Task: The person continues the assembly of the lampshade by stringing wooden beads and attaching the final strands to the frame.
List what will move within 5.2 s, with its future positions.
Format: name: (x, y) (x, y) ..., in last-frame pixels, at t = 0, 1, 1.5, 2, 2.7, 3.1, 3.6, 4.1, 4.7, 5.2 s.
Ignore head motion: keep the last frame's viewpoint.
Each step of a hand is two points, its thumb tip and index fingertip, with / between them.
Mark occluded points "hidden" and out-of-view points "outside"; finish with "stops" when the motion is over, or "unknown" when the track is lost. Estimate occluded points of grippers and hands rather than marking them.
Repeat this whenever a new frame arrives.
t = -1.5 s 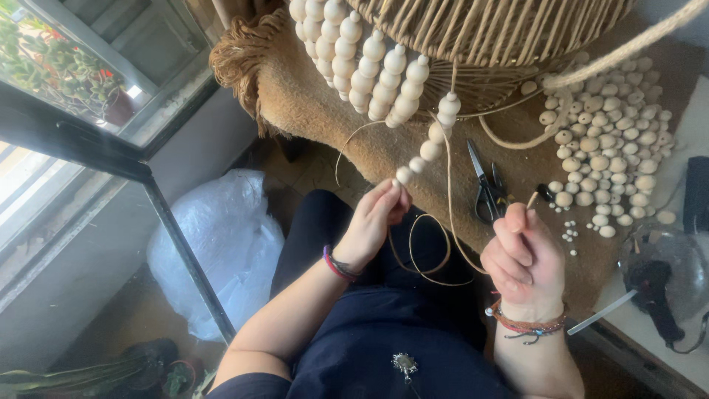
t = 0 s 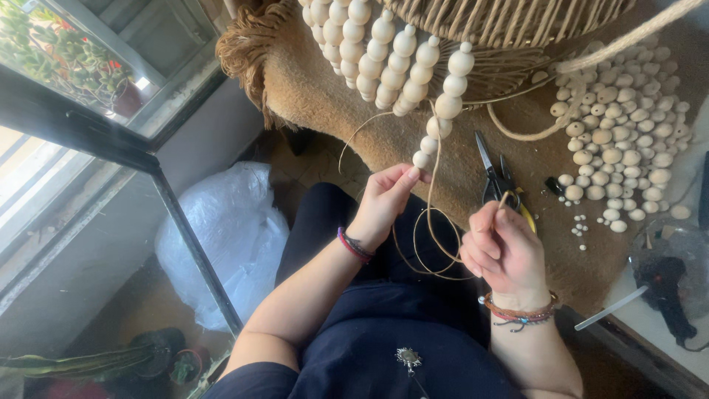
thin tan cord: (433, 227) (425, 223) (419, 210) (425, 220) (418, 216) (403, 223) (414, 241) (410, 210) (418, 207) (414, 203)
left hand: (417, 169)/(428, 178) (420, 166)/(415, 192) (431, 176)/(417, 191) (437, 187)/(416, 192) (439, 177)/(417, 195) (431, 185)/(406, 197) (430, 184)/(412, 188) (411, 162)/(416, 173) (401, 173)/(418, 191) (401, 210)/(424, 204)
right hand: (501, 212)/(480, 229) (444, 212)/(439, 228) (440, 204)/(432, 212) (452, 205)/(445, 232) (444, 200)/(442, 222) (440, 209)/(440, 229) (433, 205)/(429, 231) (414, 243)/(416, 259) (412, 252)/(414, 268) (428, 246)/(427, 264)

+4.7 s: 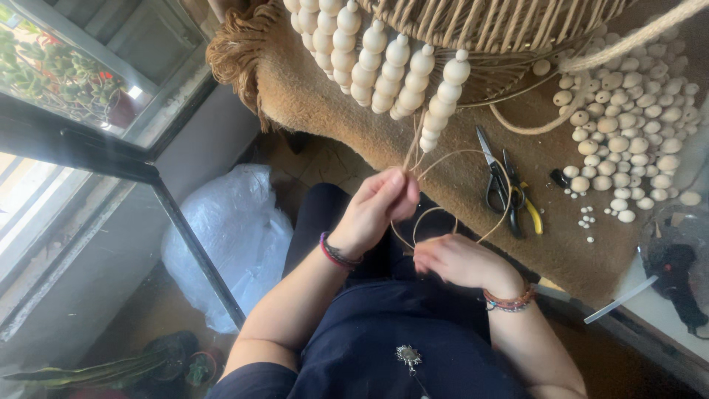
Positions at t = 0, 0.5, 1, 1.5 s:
thin tan cord: (423, 211) (419, 206) (420, 228) (420, 248)
left hand: (404, 180)/(422, 196) (406, 214)/(429, 208) (403, 192)/(395, 173) (402, 188)/(415, 192)
right hand: (418, 254)/(421, 270) (434, 249)/(435, 267) (459, 228)/(443, 245) (418, 216)/(436, 168)

